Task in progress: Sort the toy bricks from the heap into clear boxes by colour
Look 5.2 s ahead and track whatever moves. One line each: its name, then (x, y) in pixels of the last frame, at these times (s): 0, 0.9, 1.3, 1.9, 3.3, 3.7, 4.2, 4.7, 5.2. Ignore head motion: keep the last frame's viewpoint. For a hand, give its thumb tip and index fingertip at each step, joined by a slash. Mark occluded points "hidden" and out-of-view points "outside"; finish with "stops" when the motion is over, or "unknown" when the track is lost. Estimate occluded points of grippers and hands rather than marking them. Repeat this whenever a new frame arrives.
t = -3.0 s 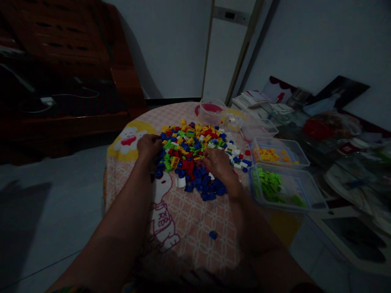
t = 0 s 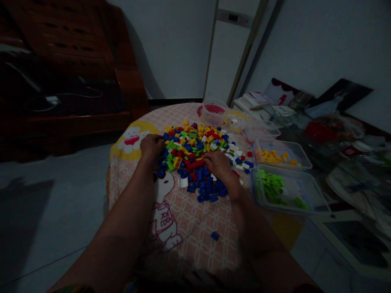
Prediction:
small yellow toy brick: hidden (203, 157) (217, 152) hidden hidden hidden hidden hidden hidden
small yellow toy brick: hidden hidden hidden hidden (206, 155) (210, 153) (238, 143) hidden hidden
right hand: (207, 159)/(203, 161) (204, 161)/(202, 161) (217, 154)/(217, 155) (249, 142)/(244, 141) (212, 157)/(206, 155) (209, 160)/(207, 159) (239, 146)/(240, 143) (224, 150)/(221, 152) (210, 160)/(211, 162)

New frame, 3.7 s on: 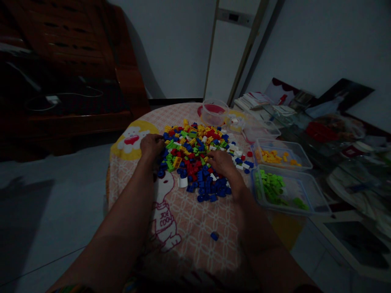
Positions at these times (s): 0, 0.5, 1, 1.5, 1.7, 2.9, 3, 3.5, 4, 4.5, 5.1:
long yellow toy brick: (177, 163) (177, 163) (177, 163) (177, 163) (177, 163) (177, 163) (177, 163) (179, 165) (186, 163) stops
small yellow toy brick: (210, 153) (238, 143) hidden hidden hidden hidden hidden hidden hidden hidden hidden
right hand: (209, 160)/(207, 159) (239, 146)/(240, 143) (224, 150)/(221, 152) (210, 160)/(211, 162) (213, 157)/(213, 157) (198, 161)/(194, 159) (204, 159)/(202, 160) (185, 168)/(178, 167) (212, 153)/(209, 155) (212, 158)/(211, 158) (264, 143)/(264, 139)

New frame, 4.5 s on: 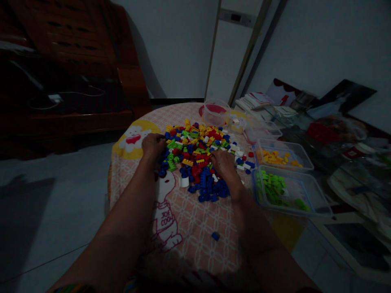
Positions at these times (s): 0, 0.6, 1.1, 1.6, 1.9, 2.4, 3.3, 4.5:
thin yellow toy brick: (200, 161) (200, 161) (200, 161) (200, 161) (201, 162) (218, 155) hidden hidden
right hand: (213, 158)/(212, 158) (265, 143)/(266, 139) (204, 156)/(203, 159) (204, 162)/(202, 164) (203, 163)/(202, 163) (219, 154)/(218, 157) (200, 163)/(196, 160) (234, 144)/(228, 144)

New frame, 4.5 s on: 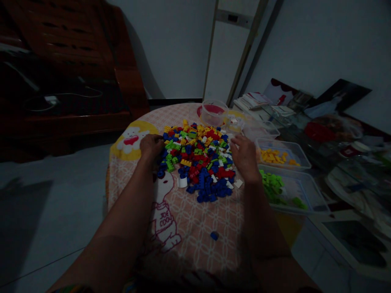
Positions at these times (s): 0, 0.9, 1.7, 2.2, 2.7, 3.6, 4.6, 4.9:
long yellow toy brick: (186, 163) hidden (203, 161) hidden hidden hidden hidden hidden
right hand: (232, 144)/(226, 144) (198, 163)/(195, 168) (205, 163)/(205, 163) (266, 143)/(268, 137) (203, 243)/(193, 230) (225, 193)/(231, 176) (231, 137)/(229, 134) (228, 145)/(229, 148)

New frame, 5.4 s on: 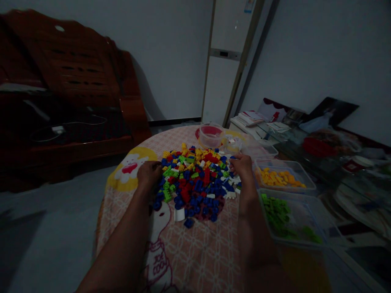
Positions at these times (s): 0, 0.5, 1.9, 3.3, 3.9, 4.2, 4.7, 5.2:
small blue toy brick: (233, 158) (257, 149) stops
right hand: (229, 161)/(228, 160) (245, 151)/(250, 145) (235, 157)/(233, 154) (232, 158)/(229, 160) (244, 154)/(242, 149) (238, 161)/(234, 160) (233, 175)/(231, 174) (237, 158)/(234, 159)

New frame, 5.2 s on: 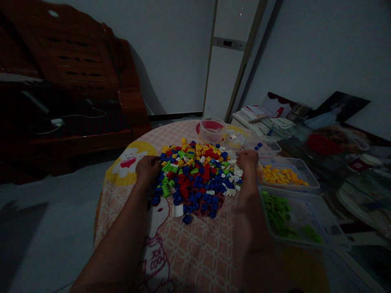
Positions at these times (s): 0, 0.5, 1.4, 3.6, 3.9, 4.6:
right hand: (239, 154)/(235, 155) (241, 152)/(240, 146) (235, 160)/(231, 161) (235, 147)/(239, 147) unknown

